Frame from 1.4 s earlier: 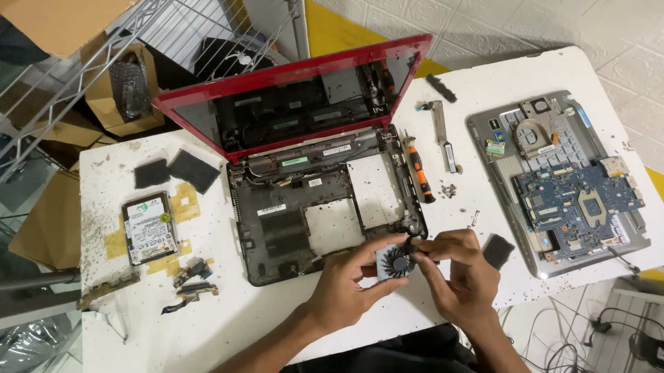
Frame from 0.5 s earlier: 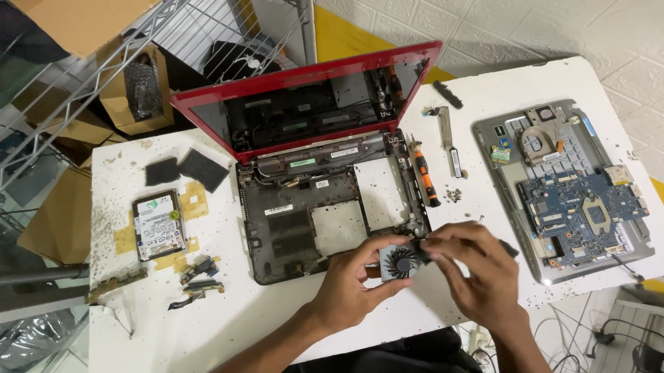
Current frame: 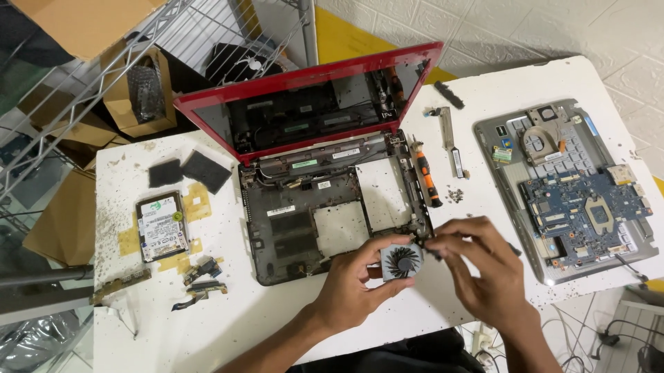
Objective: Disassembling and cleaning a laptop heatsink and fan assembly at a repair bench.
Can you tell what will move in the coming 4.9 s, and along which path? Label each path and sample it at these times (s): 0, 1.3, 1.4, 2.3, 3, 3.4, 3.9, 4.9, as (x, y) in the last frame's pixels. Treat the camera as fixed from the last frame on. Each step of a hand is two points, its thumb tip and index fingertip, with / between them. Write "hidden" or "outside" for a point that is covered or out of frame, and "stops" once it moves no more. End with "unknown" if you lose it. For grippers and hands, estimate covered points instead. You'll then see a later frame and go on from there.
small laptop cooling fan: (402, 261) (407, 265) (404, 271) (397, 254) (382, 268) (390, 270) (389, 272) (393, 277)
black foam cleaning pad: (432, 249) (435, 229) (419, 248) (441, 256) (398, 283) (406, 291) (409, 300) (439, 277)
left hand: (412, 286)/(407, 241) (414, 289)/(405, 227) (414, 291)/(407, 230) (405, 271)/(412, 238) (391, 261)/(391, 246) (394, 266)/(395, 249) (398, 269)/(395, 249) (406, 278)/(398, 263)
right hand: (436, 247)/(430, 240) (432, 239)/(420, 238) (424, 256)/(398, 255) (430, 258)/(431, 241) (398, 279)/(393, 268) (411, 291)/(399, 273) (408, 302)/(401, 285) (442, 265)/(446, 268)

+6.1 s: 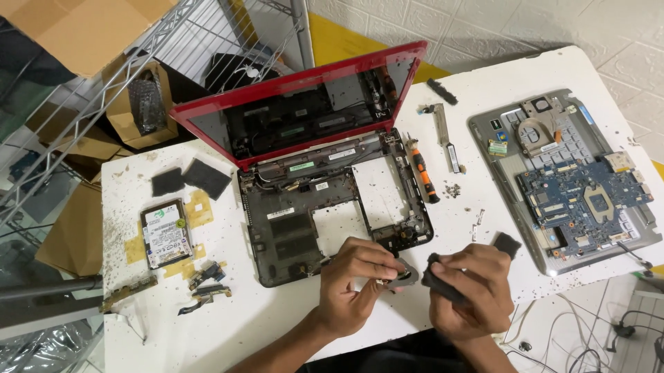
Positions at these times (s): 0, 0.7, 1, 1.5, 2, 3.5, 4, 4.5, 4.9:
small laptop cooling fan: (398, 275) (393, 268) (391, 265) (388, 258) (384, 253) (360, 259) (364, 260) (377, 259) (378, 257)
black foam cleaning pad: (443, 284) (433, 289) (426, 282) (423, 270) (418, 272) (383, 267) (392, 278) (400, 274) (397, 279)
left hand: (393, 278)/(391, 276) (397, 276)/(389, 261) (391, 273)/(383, 257) (388, 266)/(376, 248) (379, 256)/(365, 244) (349, 220)/(394, 224) (325, 226)/(376, 247) (331, 227)/(383, 248) (333, 230)/(403, 235)
right hand: (438, 265)/(439, 267) (428, 297)/(427, 282) (421, 280)/(419, 269) (417, 274)/(410, 266) (409, 273)/(407, 268) (386, 269)/(386, 262) (397, 275)/(379, 269) (409, 264)/(387, 271) (400, 266)/(382, 260)

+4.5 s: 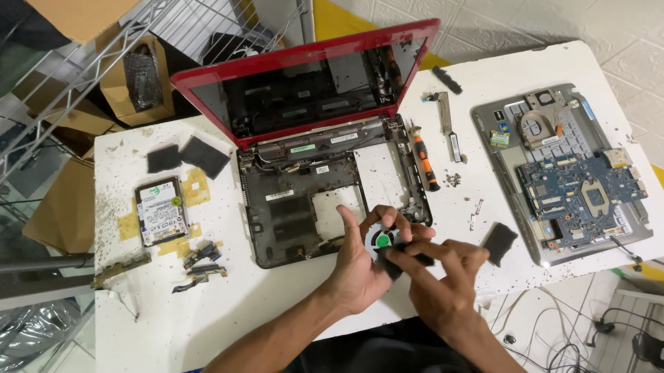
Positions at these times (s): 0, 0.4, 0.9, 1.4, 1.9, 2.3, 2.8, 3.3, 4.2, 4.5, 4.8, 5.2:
small laptop cooling fan: (383, 241) (384, 240) (395, 241) (398, 246) (461, 260) (571, 266) (605, 292) (610, 294) (499, 236) (453, 228) (431, 225) (430, 221)
metal heatsink with copper pipe: (538, 118) (538, 118) (538, 118) (538, 118) (538, 118) (538, 118) (545, 119) (550, 114) (458, 192) (439, 195) (450, 199) (450, 198)
black foam cleaning pad: (400, 260) (398, 265) (402, 264) (462, 244) (439, 257) (421, 268) stops
left hand: (337, 208)/(389, 231) (339, 211)/(411, 217) (362, 225)/(434, 215) (369, 220)/(425, 217) (471, 278)/(501, 253) (621, 258)/(624, 235) (574, 150)/(546, 118) (578, 144)/(559, 108) (468, 239)/(452, 180) (437, 246)/(428, 188) (438, 253)/(433, 197) (430, 238)/(430, 198)
right hand: (414, 249)/(391, 255) (405, 250)/(387, 243) (414, 236)/(400, 230) (465, 246)/(480, 235) (476, 280)/(463, 259) (549, 277)/(538, 279) (605, 305)/(604, 308) (613, 307)/(608, 309) (514, 247)/(515, 240) (470, 245)/(469, 234) (451, 238)/(448, 227) (444, 232)/(454, 220)

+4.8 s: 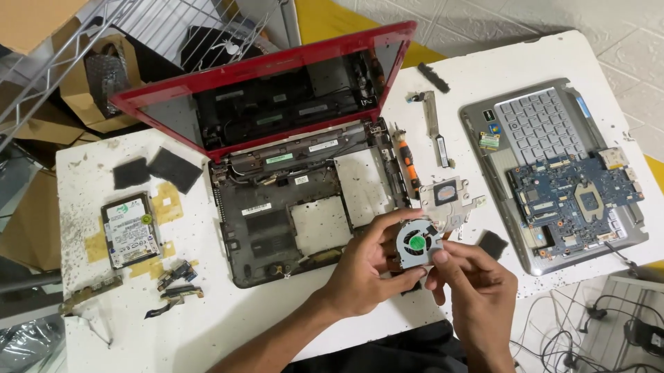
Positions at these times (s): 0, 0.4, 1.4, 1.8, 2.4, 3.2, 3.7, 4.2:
small laptop cooling fan: (418, 243) (416, 241) (421, 245) (421, 247) (418, 245) (418, 248) (420, 252) (421, 262)
metal heatsink with copper pipe: (440, 210) (439, 210) (441, 213) (443, 215) (437, 211) (440, 216) (445, 222) (450, 230)
left hand: (425, 278)/(419, 215) (415, 265)/(417, 216) (420, 258)/(422, 212) (419, 260)/(423, 214) (410, 258)/(411, 208) (408, 255)/(416, 214) (410, 259)/(422, 219) (411, 262)/(427, 232)
right hand: (439, 257)/(437, 244) (432, 252)/(443, 238) (437, 250)/(444, 253) (439, 255)/(448, 254) (426, 262)/(443, 237) (438, 260)/(437, 253) (436, 264)/(437, 262) (433, 257)/(453, 297)

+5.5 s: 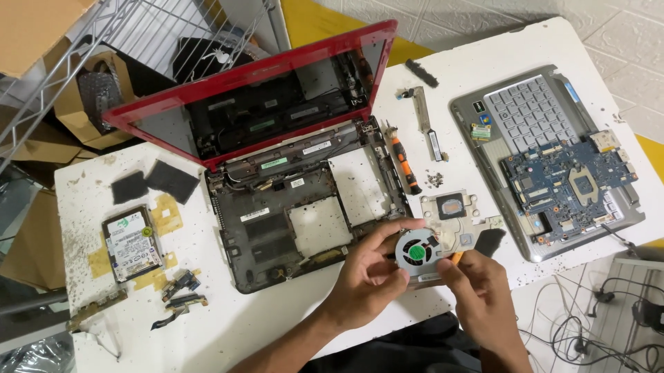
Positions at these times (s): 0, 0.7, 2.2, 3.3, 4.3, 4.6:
small laptop cooling fan: (419, 253) (419, 251) (431, 254) (415, 252) (414, 274) (416, 277)
metal heatsink with copper pipe: (445, 225) (444, 222) (449, 223) (422, 217) (405, 238) (406, 240)
left hand: (413, 274)/(421, 226) (408, 269)/(423, 220) (416, 273)/(430, 221) (387, 239)/(394, 231) (386, 254)/(403, 198) (389, 257)/(398, 193)
right hand: (441, 260)/(444, 286) (440, 258)/(430, 270) (432, 267)/(432, 240) (406, 275)/(444, 240) (422, 284)/(434, 261) (414, 304)/(439, 254)

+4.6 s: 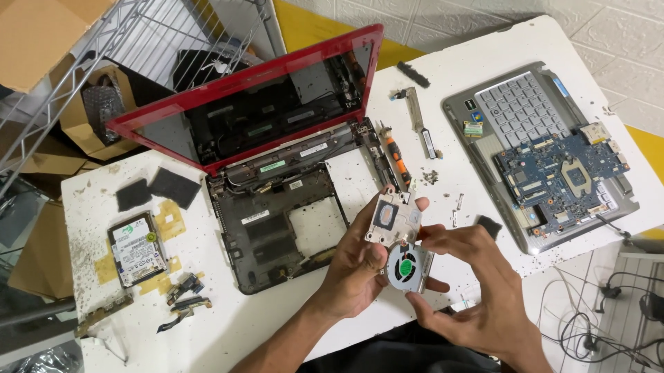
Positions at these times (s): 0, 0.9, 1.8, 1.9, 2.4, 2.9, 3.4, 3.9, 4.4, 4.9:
small laptop cooling fan: (407, 267) (403, 264) (446, 241) (503, 237) (653, 133) (613, 91) (465, 116) stops
metal heatsink with copper pipe: (396, 232) (394, 227) (386, 225) (389, 226) (404, 232) (408, 235) (367, 200) (323, 203) (328, 208) (319, 210)
black foam cleaning pad: hidden hidden hidden hidden (412, 265) (412, 265) (412, 265) (388, 259) (403, 241) (374, 261)
left hand: (380, 249)/(388, 188) (376, 241)/(395, 195) (367, 229)/(387, 186) (372, 229)/(389, 184) (386, 233)/(400, 190) (399, 232)/(420, 205) (348, 203)/(369, 164) (297, 199)/(328, 168) (296, 207)/(329, 170) (288, 211)/(332, 182)
right hand: (407, 294)/(429, 245) (407, 292)/(428, 262) (462, 242)/(457, 242) (492, 236)/(483, 235) (558, 162)/(558, 152) (542, 112)/(543, 119) (512, 138)/(519, 127) (375, 266)/(377, 240) (421, 230)/(391, 230) (372, 272)/(366, 246)

